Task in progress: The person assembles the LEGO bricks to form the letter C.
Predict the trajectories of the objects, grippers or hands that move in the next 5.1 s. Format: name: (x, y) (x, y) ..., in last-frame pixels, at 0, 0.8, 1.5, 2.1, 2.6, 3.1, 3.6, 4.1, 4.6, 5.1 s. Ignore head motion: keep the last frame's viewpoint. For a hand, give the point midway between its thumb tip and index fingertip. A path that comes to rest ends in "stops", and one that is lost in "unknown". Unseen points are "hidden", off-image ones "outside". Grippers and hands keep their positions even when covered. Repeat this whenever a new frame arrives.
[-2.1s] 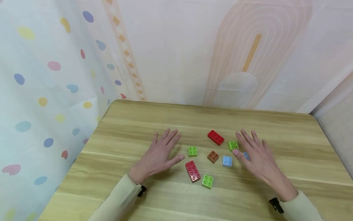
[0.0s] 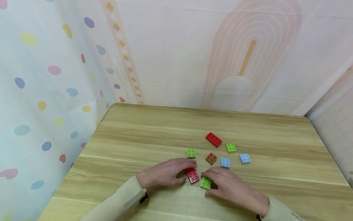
long red brick: (192, 175) (194, 177) (202, 177) (202, 177) (202, 177) (202, 177) (203, 177) (207, 177) stops
square green brick: (206, 183) (217, 175) (217, 174) (213, 175) (211, 176) (212, 177) (213, 177) (217, 177) stops
left hand: (184, 170) (185, 176) (192, 177) (192, 177) (192, 177) (192, 177) (191, 177) (187, 169) (185, 155) (185, 154)
right hand: (195, 183) (206, 173) (206, 171) (202, 173) (201, 177) (202, 177) (202, 177) (206, 176) stops

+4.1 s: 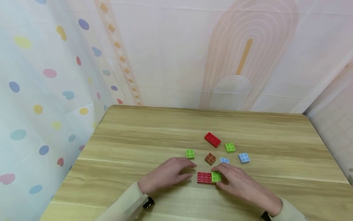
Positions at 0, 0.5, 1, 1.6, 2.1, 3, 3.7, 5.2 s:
square green brick: (190, 154) (190, 154) (190, 154) (192, 159) (195, 170) (197, 175) stops
left hand: (186, 170) (184, 156) (184, 154) (185, 159) (189, 170) (192, 175) stops
right hand: (206, 177) (206, 177) (205, 177) (205, 177) (205, 177) (205, 177) (205, 176) (232, 155)

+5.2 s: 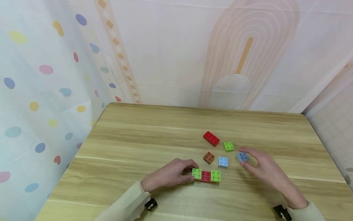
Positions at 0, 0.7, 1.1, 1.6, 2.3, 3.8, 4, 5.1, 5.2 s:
square light blue brick: (243, 157) (243, 157) (242, 158) (241, 158) (234, 157) (211, 162) (209, 163) (199, 170) (199, 171)
right hand: (230, 155) (232, 156) (233, 157) (231, 157) (224, 156) (202, 162) (200, 163) (191, 171) (191, 171)

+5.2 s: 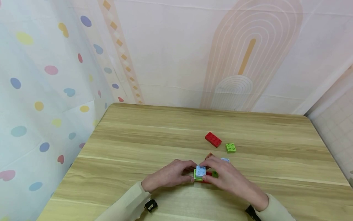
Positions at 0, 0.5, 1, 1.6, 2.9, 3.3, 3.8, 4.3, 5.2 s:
right hand: (192, 172) (192, 173) (191, 174) (191, 175) (200, 166) (212, 160) (216, 156) (215, 161) (218, 159)

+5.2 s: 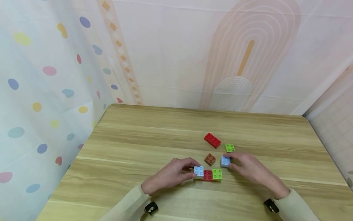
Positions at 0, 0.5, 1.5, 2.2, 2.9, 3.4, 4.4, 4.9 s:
square light blue brick: (226, 161) (225, 160) (218, 160) (209, 163) (203, 167) (200, 168) stops
right hand: (217, 160) (218, 158) (211, 158) (201, 162) (194, 166) (192, 167) (191, 169) (191, 170)

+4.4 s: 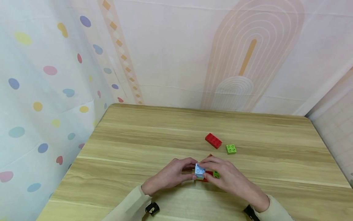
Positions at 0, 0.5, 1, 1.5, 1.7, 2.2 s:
right hand: (192, 170) (191, 170) (193, 169) (195, 169) (200, 162) (211, 152)

